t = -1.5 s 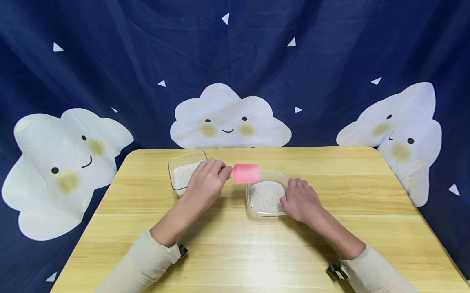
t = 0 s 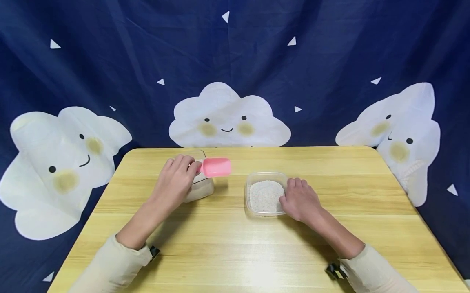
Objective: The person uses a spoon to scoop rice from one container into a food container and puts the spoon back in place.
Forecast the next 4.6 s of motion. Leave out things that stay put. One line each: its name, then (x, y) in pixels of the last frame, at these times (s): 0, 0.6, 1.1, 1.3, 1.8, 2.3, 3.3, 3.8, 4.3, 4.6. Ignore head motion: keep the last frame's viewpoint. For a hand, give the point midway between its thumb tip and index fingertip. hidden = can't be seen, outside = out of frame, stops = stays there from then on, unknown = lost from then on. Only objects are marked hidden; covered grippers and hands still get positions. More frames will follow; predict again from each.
pink plastic scoop: (215, 168) (203, 165) (194, 164) (190, 165) (182, 170) (180, 170) (185, 175) stops
left hand: (196, 166) (183, 164) (173, 162) (170, 163) (162, 165) (162, 163) (170, 168) (172, 170) stops

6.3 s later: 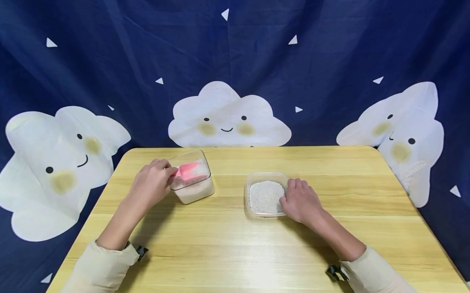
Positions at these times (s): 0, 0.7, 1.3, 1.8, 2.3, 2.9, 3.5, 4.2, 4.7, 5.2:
pink plastic scoop: (187, 171) (183, 169) (184, 168) (191, 168) (201, 167) (214, 170) (230, 175) (243, 181) (249, 182) (252, 182)
left hand: (173, 174) (168, 174) (170, 174) (176, 174) (186, 174) (199, 177) (215, 179) (229, 183) (235, 183) (238, 183)

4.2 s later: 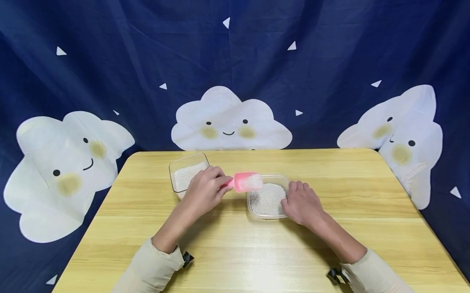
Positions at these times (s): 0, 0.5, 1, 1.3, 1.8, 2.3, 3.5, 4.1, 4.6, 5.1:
pink plastic scoop: (245, 182) (250, 184) (253, 184) (254, 184) (256, 185) (257, 186) (262, 188) (263, 186) (258, 182) (250, 178)
left hand: (231, 185) (236, 185) (239, 184) (240, 184) (241, 183) (243, 183) (248, 183) (250, 182) (245, 178) (235, 172)

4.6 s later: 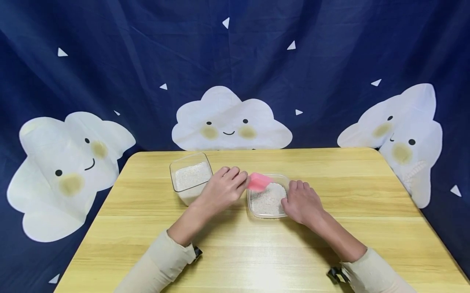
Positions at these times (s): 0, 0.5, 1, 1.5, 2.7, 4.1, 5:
pink plastic scoop: (258, 181) (250, 177) (237, 171) (223, 168) (197, 164) (181, 169) (188, 173)
left hand: (245, 177) (235, 172) (218, 166) (204, 163) (176, 161) (163, 164) (173, 167)

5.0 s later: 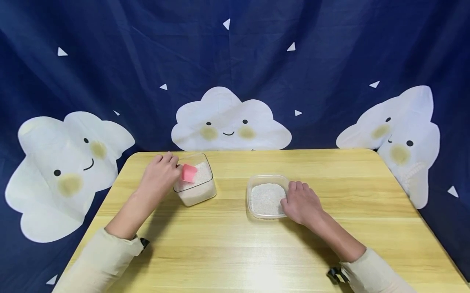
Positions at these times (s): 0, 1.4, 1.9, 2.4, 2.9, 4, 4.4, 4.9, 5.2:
pink plastic scoop: (188, 173) (190, 173) (191, 171) (192, 170) (191, 170) (187, 170) (190, 167) (199, 166) (205, 165)
left hand: (173, 167) (177, 175) (178, 174) (178, 173) (175, 177) (172, 176) (176, 174) (184, 172) (191, 172)

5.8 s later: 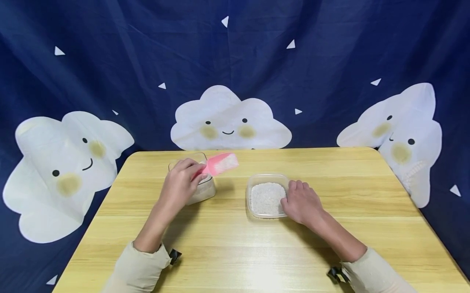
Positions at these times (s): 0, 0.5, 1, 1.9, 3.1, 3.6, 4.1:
pink plastic scoop: (218, 164) (232, 168) (242, 174) (252, 181) (258, 186) (260, 188) (262, 188)
left hand: (204, 171) (218, 173) (228, 177) (237, 181) (242, 183) (245, 184) (249, 184)

